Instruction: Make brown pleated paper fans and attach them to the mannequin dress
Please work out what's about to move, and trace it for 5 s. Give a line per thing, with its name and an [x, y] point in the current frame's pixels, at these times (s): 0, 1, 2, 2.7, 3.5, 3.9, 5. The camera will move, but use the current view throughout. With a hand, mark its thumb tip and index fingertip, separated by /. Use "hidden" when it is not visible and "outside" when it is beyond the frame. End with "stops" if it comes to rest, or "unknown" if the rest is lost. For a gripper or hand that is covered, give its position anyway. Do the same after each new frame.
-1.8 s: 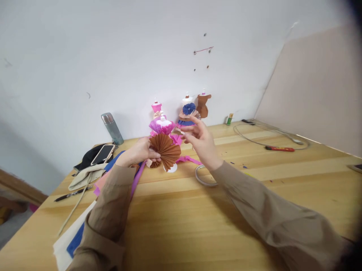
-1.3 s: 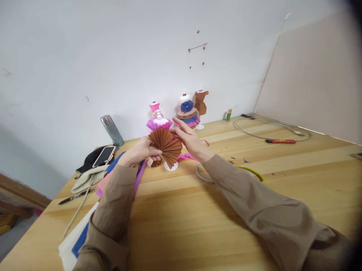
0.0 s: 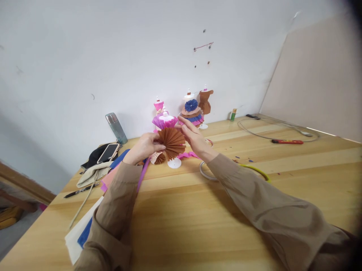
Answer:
brown pleated paper fan: [171, 142] [171, 143] [171, 144] [171, 142] [170, 138] [170, 136] [172, 154]
left hand: [165, 148]/[166, 147] [164, 144]/[165, 142] [164, 137]/[162, 137] [162, 135]/[161, 133] [159, 135]/[158, 133] [160, 135]/[159, 134] [169, 142]/[169, 140]
right hand: [180, 124]/[177, 116] [183, 122]/[177, 117] [183, 124]/[177, 118] [183, 123]/[178, 118] [185, 122]/[178, 117] [184, 123]/[177, 117] [173, 144]/[159, 126]

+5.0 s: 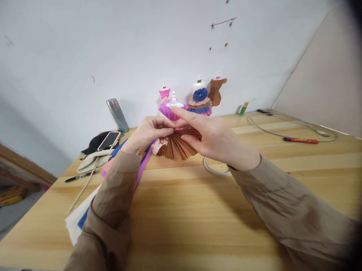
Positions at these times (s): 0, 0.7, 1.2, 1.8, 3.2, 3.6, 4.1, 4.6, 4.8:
brown pleated paper fan: [179, 145] [181, 145] [186, 134] [182, 131] [185, 141] [185, 137] [186, 124] [190, 111] [192, 115]
left hand: [176, 132]/[176, 129] [179, 139]/[181, 131] [178, 134]/[175, 130] [175, 133]/[172, 131] [176, 132]/[176, 128] [174, 130]/[172, 126] [174, 133]/[169, 126] [184, 129]/[178, 124] [191, 132]/[186, 125]
right hand: [181, 133]/[167, 112] [188, 123]/[172, 110] [191, 120]/[180, 98] [200, 111]/[197, 83] [186, 132]/[171, 108] [192, 123]/[182, 98] [200, 113]/[203, 82] [191, 122]/[201, 79] [193, 121]/[201, 80]

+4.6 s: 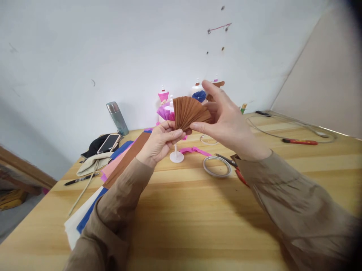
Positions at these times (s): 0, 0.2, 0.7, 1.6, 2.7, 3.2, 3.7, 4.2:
brown pleated paper fan: [189, 114] [191, 117] [187, 123] [188, 132] [191, 139] [190, 138] [185, 140] [147, 106]
left hand: [184, 131]/[178, 126] [191, 134]/[185, 127] [190, 136]/[190, 134] [194, 143]/[191, 145] [190, 146]/[189, 146] [189, 146]/[187, 146] [182, 147]/[179, 147] [150, 117]/[148, 118]
right hand: [190, 125]/[199, 83] [192, 123]/[199, 84] [191, 128]/[192, 90] [191, 128]/[188, 93] [189, 133]/[183, 99] [190, 131]/[184, 98] [198, 115]/[193, 97] [193, 120]/[197, 117]

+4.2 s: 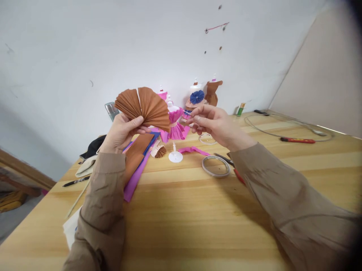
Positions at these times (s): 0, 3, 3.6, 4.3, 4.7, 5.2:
brown pleated paper fan: [144, 107] hidden [129, 64] [158, 85] [159, 92] [171, 100]
small mannequin with magenta ruffled bodice: [174, 119] [176, 117] [178, 127] [169, 174] [172, 181] [178, 185]
right hand: [190, 120]/[194, 117] [176, 123]/[182, 100] [174, 134]/[181, 104] [168, 183]/[164, 148] [183, 180]/[172, 154] [181, 160]/[175, 140]

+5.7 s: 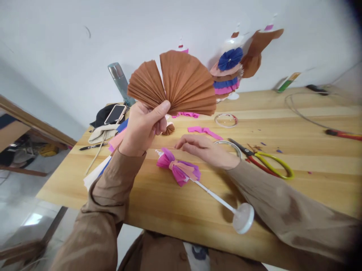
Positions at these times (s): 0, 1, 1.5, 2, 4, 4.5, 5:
brown pleated paper fan: [180, 93] [170, 118] [176, 124] [192, 117] [180, 139] [177, 140] [177, 138]
right hand: [181, 146]/[179, 152] [175, 155]/[177, 155] [178, 141]/[185, 122] [190, 130]/[197, 116] [195, 132]/[203, 97] [192, 134]/[199, 99] [193, 133]/[194, 108]

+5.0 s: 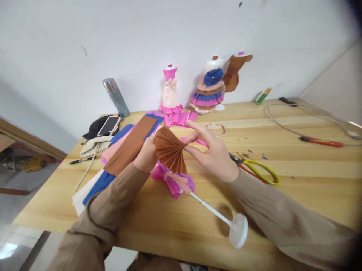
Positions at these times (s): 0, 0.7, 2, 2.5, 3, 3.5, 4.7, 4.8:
brown pleated paper fan: [170, 149] [164, 178] [176, 149] [177, 153] [163, 180] [161, 166] [157, 164] [157, 163]
right hand: [185, 144]/[184, 121] [173, 169]/[163, 154] [176, 159]/[181, 157] [176, 163]/[175, 149] [172, 170]/[163, 158] [174, 164]/[168, 151] [172, 170]/[165, 152] [172, 170]/[166, 152]

